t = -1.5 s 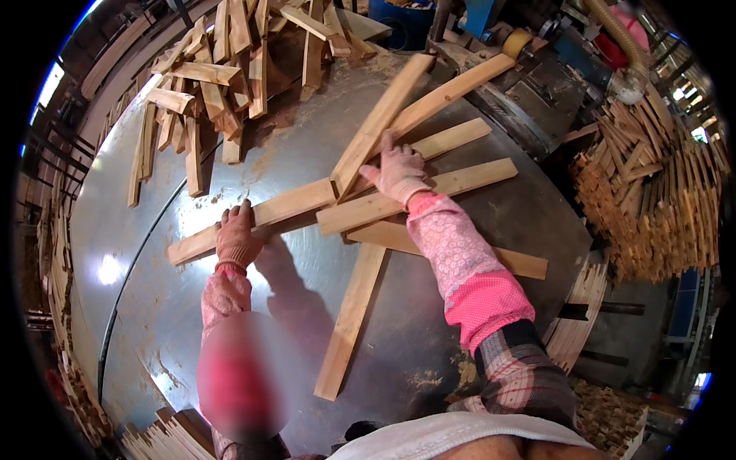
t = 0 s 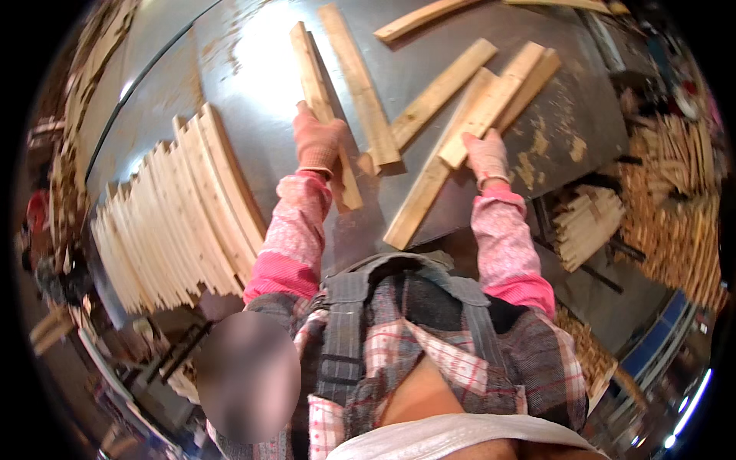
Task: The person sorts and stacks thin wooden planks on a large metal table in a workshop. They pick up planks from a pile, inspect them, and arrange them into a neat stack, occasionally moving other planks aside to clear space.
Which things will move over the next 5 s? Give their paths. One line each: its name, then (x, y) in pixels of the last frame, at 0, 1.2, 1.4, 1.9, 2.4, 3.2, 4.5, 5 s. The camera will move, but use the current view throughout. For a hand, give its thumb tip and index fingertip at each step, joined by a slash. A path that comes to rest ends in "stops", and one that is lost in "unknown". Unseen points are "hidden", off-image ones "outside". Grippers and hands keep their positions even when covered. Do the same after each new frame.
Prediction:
wooden planks: (324, 115) (267, 179) (269, 185) (259, 214) hidden hidden hidden hidden
wooden planks: (492, 103) (341, 131) (282, 182) (272, 207) hidden hidden hidden hidden
wooden plank: (435, 167) (341, 140) (284, 180) hidden hidden hidden hidden hidden
wooden plank: (360, 86) (271, 177) (272, 183) hidden hidden hidden hidden hidden
wooden plank: (527, 90) (527, 90) (527, 90) (527, 90) (467, 150) (442, 121) (387, 46) outside
wooden plank: (443, 92) (443, 92) (443, 92) (443, 92) (443, 92) (422, 81) (387, 37) outside
wooden planks: hidden outside outside outside outside outside outside (457, 17)
left hand: (339, 120)/(315, 106) (275, 192)/(272, 178) (280, 185)/(274, 172) (253, 192)/(232, 182) (295, 146)/(268, 128) (398, 177)/(373, 140) (363, 71)/(343, 43) (368, 25)/(353, 17)
right hand: (465, 135)/(485, 133) (362, 184)/(351, 165) (311, 229)/(301, 214) (315, 216)/(321, 204) (437, 164)/(479, 137) (433, 133)/(427, 117) (425, 86)/(421, 86) (453, 6)/(462, 19)

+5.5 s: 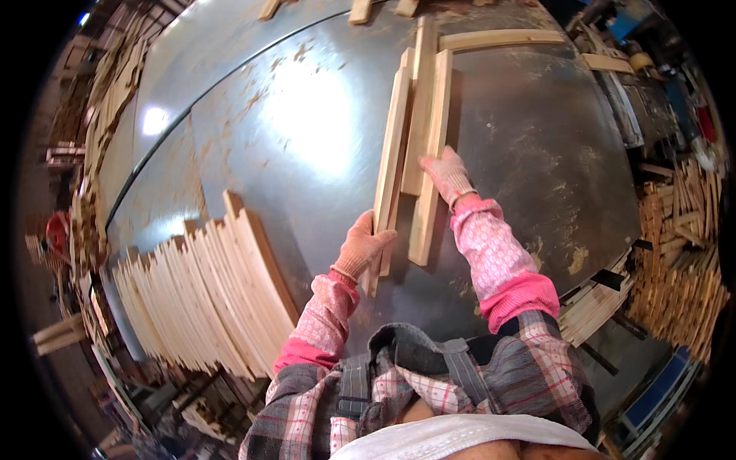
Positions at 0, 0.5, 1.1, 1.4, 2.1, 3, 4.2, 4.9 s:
wooden plank: (389, 167) (343, 268) (315, 253) (315, 281) hidden hidden hidden hidden
wooden plank: (396, 155) (359, 243) (328, 215) (322, 250) hidden hidden hidden hidden
wooden plank: (421, 106) (359, 206) (356, 212) (344, 269) hidden hidden hidden hidden
wooden planks: (431, 155) (384, 199) (366, 201) (356, 268) (305, 290) hidden hidden hidden
wooden plank: hidden hidden (447, 92) (447, 92) (447, 92) (444, 87) (445, 211) (369, 300)
wooden planks: hidden hidden hidden hidden (580, 68) (580, 68) (487, 215) (368, 357)
left hand: (393, 230)/(386, 214) (372, 295)/(385, 287) (346, 259)/(354, 250) (351, 313)/(343, 293) (328, 317)/(305, 298) (389, 118)/(383, 103) (454, 222)/(440, 213) (386, 349)/(389, 329)
right hand: (423, 160)/(438, 157) (363, 198)/(382, 182) (354, 227)/(363, 215) (350, 285)/(352, 282) (321, 296)/(331, 282) (526, 120)/(527, 122) (470, 218)/(465, 221) (391, 301)/(401, 285)

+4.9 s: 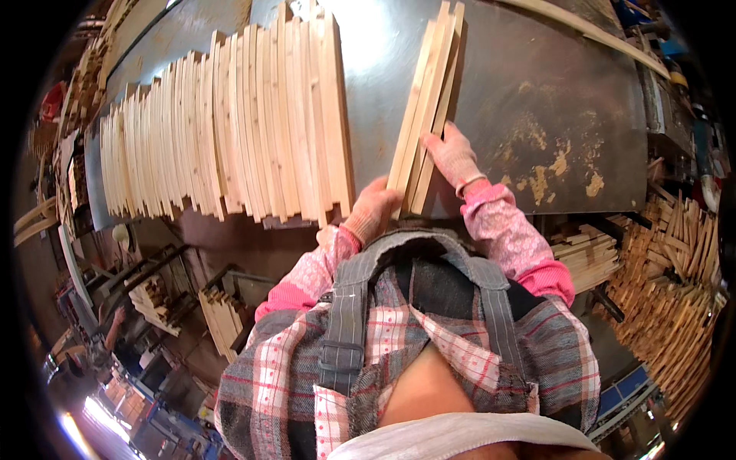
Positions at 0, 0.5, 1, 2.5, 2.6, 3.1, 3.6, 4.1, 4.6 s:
wooden plank: (412, 115) (382, 129) (367, 109) hidden hidden hidden hidden hidden hidden
wooden planks: (437, 113) (399, 130) (373, 118) hidden hidden hidden hidden hidden hidden
wooden plank: hidden hidden hidden outside outside (406, 76) (380, 83) (381, 73) (381, 73)
wooden plank: hidden hidden hidden (456, 5) (456, 5) (456, 5) outside (534, 5) (448, 49)
left hand: (401, 196)/(407, 179) (388, 167)/(384, 154) (378, 207)/(359, 178) (383, 110)/(354, 83) (382, 111)/(353, 83) (373, 111)/(343, 85) (385, 105)/(348, 79) (396, 93)/(362, 68) (394, 91)/(359, 66)
right hand: (426, 136)/(435, 132) (419, 125)/(421, 126) (387, 136)/(404, 132) (518, 13)/outside (510, 11)/outside (405, 105)/(410, 98) (450, 1)/outside (553, 16)/outside (438, 42)/(434, 42)

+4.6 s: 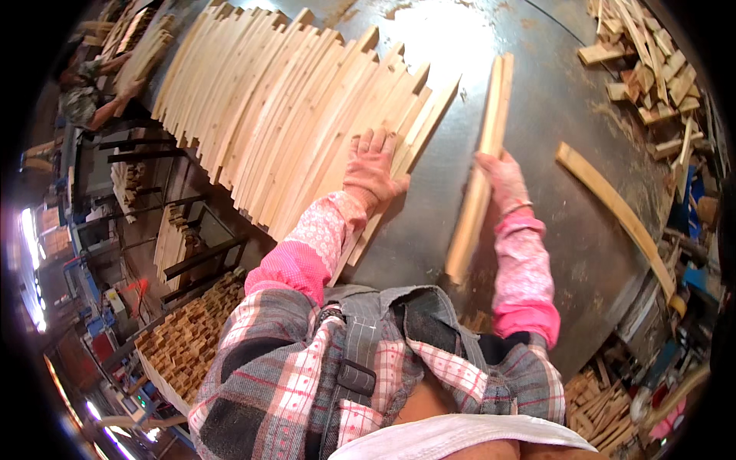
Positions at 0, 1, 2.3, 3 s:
row of stacked wooden planks: (299, 121) (303, 167) (219, 105) (198, 59)
wooden plank: (483, 167) (430, 185) (335, 117) (261, 65)
left hand: (408, 178)/(395, 135) (342, 290)/(335, 273) (275, 217)/(277, 215) (198, 151)/(195, 147)
right hand: (479, 155)/(479, 149) (427, 172)/(446, 181) (331, 115)/(345, 127) (270, 88)/(285, 74)

